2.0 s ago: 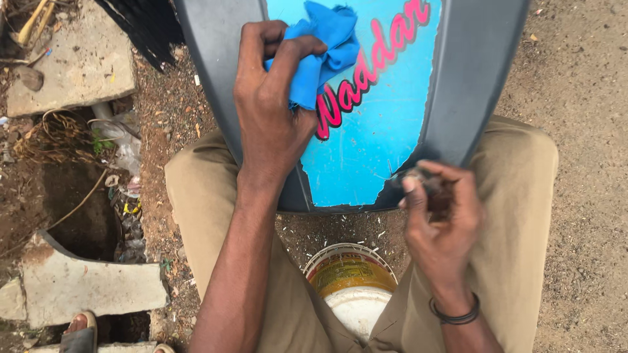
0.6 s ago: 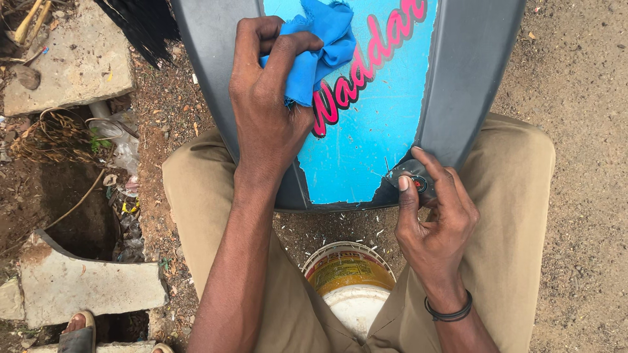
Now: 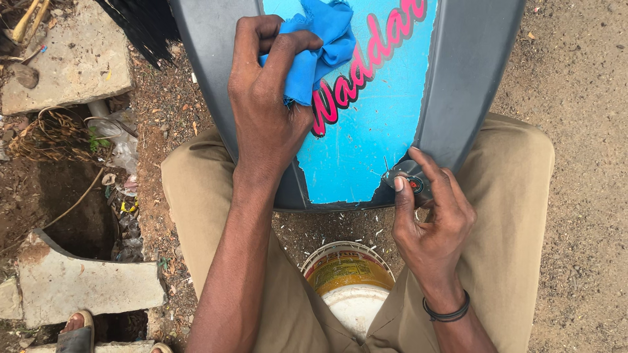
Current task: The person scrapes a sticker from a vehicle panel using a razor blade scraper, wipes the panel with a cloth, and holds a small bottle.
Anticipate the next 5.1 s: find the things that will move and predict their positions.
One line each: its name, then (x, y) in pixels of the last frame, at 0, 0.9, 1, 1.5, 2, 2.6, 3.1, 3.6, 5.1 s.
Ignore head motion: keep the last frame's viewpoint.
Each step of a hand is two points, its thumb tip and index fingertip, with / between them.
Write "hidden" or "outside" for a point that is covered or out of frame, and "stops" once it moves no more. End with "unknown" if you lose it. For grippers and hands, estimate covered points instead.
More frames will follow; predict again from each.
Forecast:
metal blade scraper: (410, 180) (405, 177) (405, 178) (403, 175) (398, 174) (406, 178) stops
right hand: (400, 178)/(413, 149) (396, 178)/(405, 148) (394, 179)/(404, 149) (396, 179)/(402, 147) (395, 178)/(396, 146) (401, 178)/(419, 158) (402, 175)/(419, 157) (401, 180)/(410, 164) (402, 178)/(413, 161)

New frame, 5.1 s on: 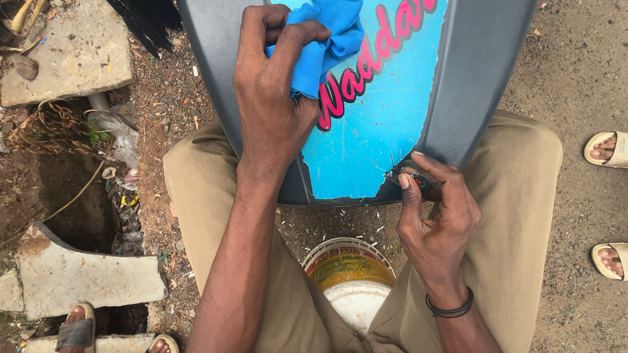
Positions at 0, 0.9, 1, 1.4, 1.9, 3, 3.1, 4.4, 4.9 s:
metal blade scraper: (412, 176) (411, 178) (411, 177) (400, 182) (409, 179) (397, 182) (410, 178) (399, 182) (410, 179)
right hand: (406, 175)/(418, 158) (404, 177)/(412, 158) (405, 177)/(410, 161) (400, 184)/(397, 168) (404, 176)/(412, 158) (396, 183)/(392, 166) (401, 179)/(406, 158) (393, 183)/(392, 165) (403, 176)/(409, 157)

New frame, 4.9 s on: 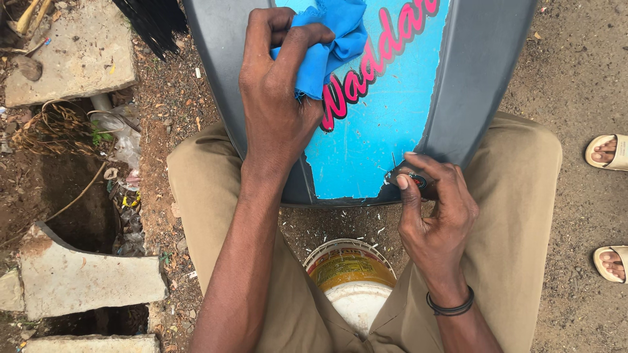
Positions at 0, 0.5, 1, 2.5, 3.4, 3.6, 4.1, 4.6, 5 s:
metal blade scraper: (410, 178) (409, 180) (411, 180) (398, 186) (400, 185) (398, 186) (401, 183) (398, 187) (380, 198)
left hand: (329, 70)/(323, 40) (332, 69)/(325, 42) (313, 70)/(320, 40) (319, 70)/(322, 40) (321, 78)/(327, 35) (324, 68)/(324, 39) stops
right hand: (404, 175)/(410, 157) (399, 179)/(406, 161) (402, 179)/(408, 160) (391, 185)/(391, 173) (395, 182)/(394, 172) (396, 183)/(391, 173) (395, 181)/(397, 171) (393, 185)/(387, 174) (380, 196)/(371, 182)

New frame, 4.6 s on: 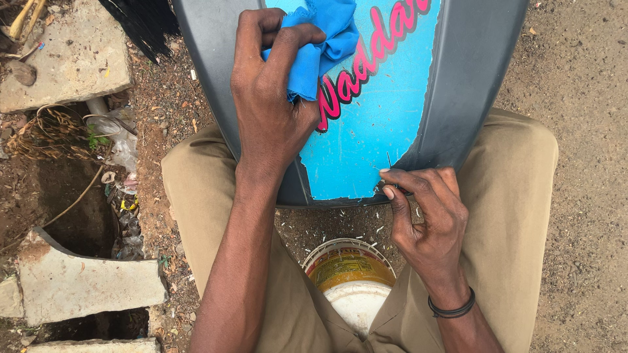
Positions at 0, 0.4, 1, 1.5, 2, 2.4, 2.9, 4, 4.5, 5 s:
blue cloth: (321, 40) (321, 42) (375, 273) outside (304, 4) (299, 5) (295, 8) (298, 7) (296, 12) (296, 15)
metal blade scraper: (394, 188) (376, 200) (468, 174) (446, 161) (449, 156) (446, 153) (443, 147) (449, 146) (445, 145) (440, 143)
left hand: (317, 78)/(317, 43) (315, 74)/(316, 43) (348, 297)/(357, 286) (289, 6)/outside (292, 28)/outside (287, 31)/outside (287, 24)/outside (286, 38)/outside (283, 29)/outside (284, 24)/outside
right hand: (389, 186)/(383, 175) (376, 197)/(367, 184) (463, 173)/(479, 152) (435, 157)/(465, 136) (438, 151)/(464, 126) (436, 148)/(459, 123) (428, 142)/(449, 114) (437, 143)/(458, 118) (433, 139)/(452, 110) (429, 140)/(444, 112)

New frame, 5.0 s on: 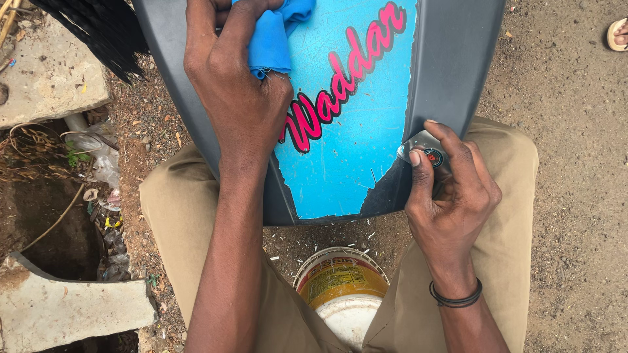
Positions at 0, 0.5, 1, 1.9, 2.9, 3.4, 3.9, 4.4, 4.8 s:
right hand: (415, 151)/(429, 123) (413, 155)/(419, 132) (422, 147)/(444, 120) (419, 152)/(432, 125) (422, 154)/(426, 127) (418, 153)/(421, 133) (421, 147)/(437, 119) (417, 149)/(430, 120) (418, 148)/(425, 125)

